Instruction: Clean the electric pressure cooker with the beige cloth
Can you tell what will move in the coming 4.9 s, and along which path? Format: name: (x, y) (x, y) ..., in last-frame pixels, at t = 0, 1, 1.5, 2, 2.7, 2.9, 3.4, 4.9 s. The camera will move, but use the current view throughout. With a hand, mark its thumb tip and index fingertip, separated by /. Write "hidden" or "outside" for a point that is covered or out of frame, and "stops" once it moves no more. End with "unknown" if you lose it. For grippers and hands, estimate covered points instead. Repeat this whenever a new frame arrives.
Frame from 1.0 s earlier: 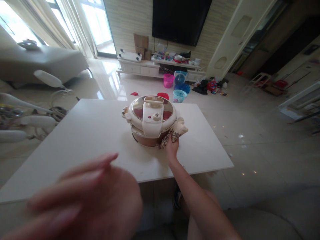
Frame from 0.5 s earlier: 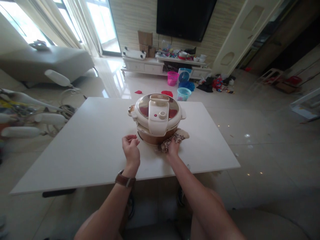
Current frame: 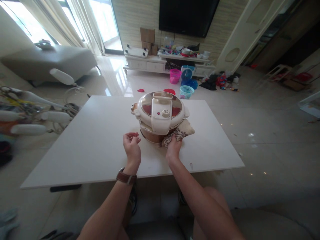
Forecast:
beige patterned cloth: (179, 133) (183, 129) (182, 129) (178, 134) (172, 140) (176, 138) (176, 138) (177, 118)

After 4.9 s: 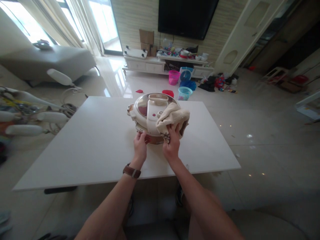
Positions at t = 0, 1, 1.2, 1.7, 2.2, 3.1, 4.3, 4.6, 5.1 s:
beige patterned cloth: (173, 119) (186, 129) (187, 130) (185, 131) (183, 130) (194, 149) (156, 175) stops
electric pressure cooker body: (154, 138) (156, 139) (144, 144) (139, 146) (138, 145) (127, 145) (132, 141) (135, 143) (124, 143)
round pressure cooker lid: (155, 112) (152, 115) (141, 118) (138, 119) (137, 118) (115, 118) (125, 115) (128, 118) (127, 119)
left hand: (147, 131)/(146, 134) (136, 133)/(142, 138) (105, 130)/(114, 135) (153, 147)/(156, 148) (158, 141)/(160, 145) (91, 142)/(98, 146) (99, 135)/(102, 134) (121, 142)/(108, 137) (141, 143)/(109, 136)
right hand: (168, 135)/(170, 124) (188, 128)/(189, 126) (188, 129)/(189, 125) (186, 128)/(188, 125) (185, 128)/(187, 125) (209, 140)/(213, 136) (151, 105)/(153, 108) (155, 109)/(159, 111) (114, 106)/(121, 102)

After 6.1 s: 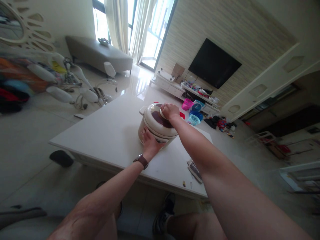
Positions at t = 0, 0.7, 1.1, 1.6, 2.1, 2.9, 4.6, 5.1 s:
beige patterned cloth: (195, 171) (195, 171) (195, 171) (195, 171) (195, 171) (195, 171) (195, 171) (215, 162)
electric pressure cooker body: (152, 137) (154, 136) (154, 136) (152, 136) (151, 129) (157, 117) stops
round pressure cooker lid: (161, 119) (162, 119) (162, 120) (159, 118) (157, 113) (161, 108) (184, 158) (177, 154)
left hand: (165, 143)/(145, 126) (166, 142)/(146, 126) (166, 140)/(146, 125) (165, 141)/(145, 126) (162, 138)/(148, 126) (167, 144)/(157, 133) (170, 154)/(170, 152) (167, 151)/(163, 146)
right hand: (163, 105)/(165, 107) (163, 105)/(165, 108) (164, 103)/(165, 107) (161, 106)/(163, 106) (161, 101)/(162, 101) (163, 96)/(167, 97) unknown

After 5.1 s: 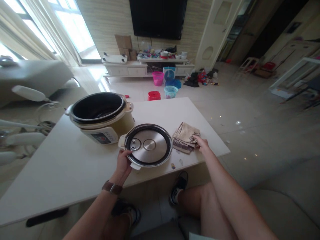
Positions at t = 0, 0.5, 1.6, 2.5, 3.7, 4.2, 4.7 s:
beige patterned cloth: (188, 132) (187, 122) (170, 130) (153, 141) (157, 145) (163, 129) (161, 136)
left hand: (133, 152)/(128, 147) (132, 153)/(127, 148) (133, 153)/(129, 151) (131, 141)/(130, 139) unknown

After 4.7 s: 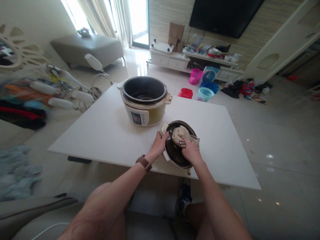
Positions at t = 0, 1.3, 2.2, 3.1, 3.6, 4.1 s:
beige patterned cloth: (182, 136) (175, 135) (180, 140) (180, 136) (183, 132) (179, 137)
right hand: (183, 148)/(179, 139) (175, 149)/(171, 136) (185, 152)/(177, 143) (183, 148)/(178, 140) (187, 141)/(185, 133) (180, 148)/(177, 140)

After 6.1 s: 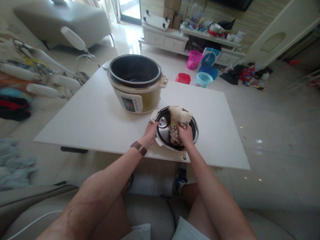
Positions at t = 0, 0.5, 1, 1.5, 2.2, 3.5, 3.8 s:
beige patterned cloth: (178, 121) (176, 121) (176, 121) (175, 122) (175, 122) (176, 132) (198, 117)
left hand: (160, 123)/(158, 121) (160, 126)/(156, 122) (159, 126)/(156, 122) (160, 126)/(156, 122) (160, 126)/(156, 122) (159, 116)/(158, 118) (162, 116)/(160, 117)
right hand: (178, 124)/(177, 123) (176, 124)/(176, 123) (176, 125)/(175, 124) (175, 125)/(175, 124) (175, 125)/(174, 124) (180, 142)/(172, 136) (201, 122)/(199, 118)

